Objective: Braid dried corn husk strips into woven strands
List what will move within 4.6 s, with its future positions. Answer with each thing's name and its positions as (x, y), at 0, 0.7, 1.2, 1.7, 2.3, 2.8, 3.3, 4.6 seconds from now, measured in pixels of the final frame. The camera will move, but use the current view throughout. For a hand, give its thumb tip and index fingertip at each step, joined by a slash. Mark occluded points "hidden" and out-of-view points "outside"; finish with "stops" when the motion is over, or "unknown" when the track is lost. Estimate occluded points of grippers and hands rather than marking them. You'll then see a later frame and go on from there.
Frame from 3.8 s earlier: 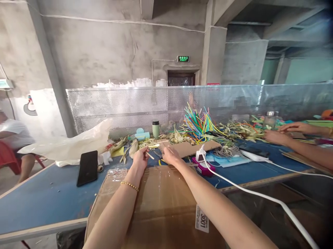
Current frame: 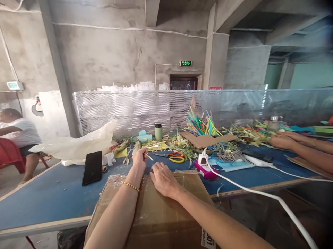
corn husk strips being braided: (146, 151) (146, 111) (149, 137) (148, 146) (147, 153) (147, 147) (152, 148) (152, 147)
large taped cardboard box: (153, 214) (149, 194) (147, 206) (147, 203) stops
left hand: (146, 147)/(144, 149) (145, 111)/(144, 112) (148, 134)/(147, 137) unknown
right hand: (151, 173)/(152, 174) (142, 144)/(147, 149) (144, 167)/(145, 171) (157, 163)/(153, 160) (162, 140)/(158, 140) (155, 149)/(151, 149) (152, 146)/(152, 149) (153, 146)/(154, 148)

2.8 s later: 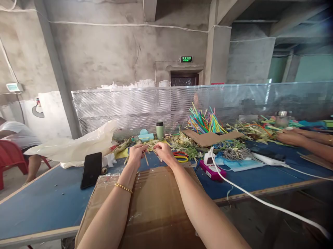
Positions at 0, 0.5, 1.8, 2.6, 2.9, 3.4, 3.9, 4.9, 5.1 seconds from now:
left hand: (151, 145)/(147, 150) (156, 148)/(153, 152) (156, 148)/(152, 153) (156, 149)/(154, 150) (157, 150)/(155, 151) (156, 149)/(155, 151) (157, 147)/(155, 150) (154, 148)/(152, 152) (153, 148)/(152, 152)

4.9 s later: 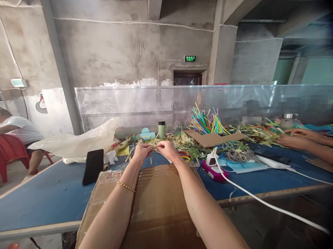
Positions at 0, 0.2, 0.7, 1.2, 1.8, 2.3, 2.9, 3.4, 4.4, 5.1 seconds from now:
left hand: (156, 147)/(154, 151) (155, 147)/(154, 150) (154, 146)/(152, 150) (152, 145)/(150, 151) (149, 146)/(148, 151) (153, 145)/(151, 150) (157, 146)/(154, 150) (159, 146)/(156, 150) stops
right hand: (157, 148)/(156, 150) (157, 147)/(154, 148) (160, 148)/(158, 149) (162, 148)/(160, 150) (158, 149)/(156, 149) (158, 142)/(156, 143) (154, 143)/(156, 146) (157, 145)/(159, 148) (158, 146)/(161, 149) (157, 143)/(159, 147)

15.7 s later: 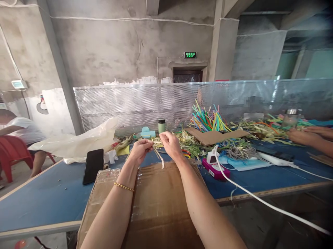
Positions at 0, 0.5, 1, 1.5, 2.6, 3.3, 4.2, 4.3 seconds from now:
corn husk strips being braided: (155, 145) (157, 145) (158, 149) (160, 151) (160, 148) (156, 143) stops
left hand: (155, 143)/(152, 144) (158, 146)/(155, 147) (162, 152)/(158, 153) (165, 156)/(163, 155) (164, 154)/(162, 154) (159, 142)/(157, 145) stops
right hand: (160, 135)/(159, 138) (162, 137)/(162, 138) (155, 146)/(156, 148) (155, 142)/(156, 143) (155, 143)/(156, 145) (157, 138)/(164, 145) (157, 137)/(159, 140) (157, 137)/(158, 141)

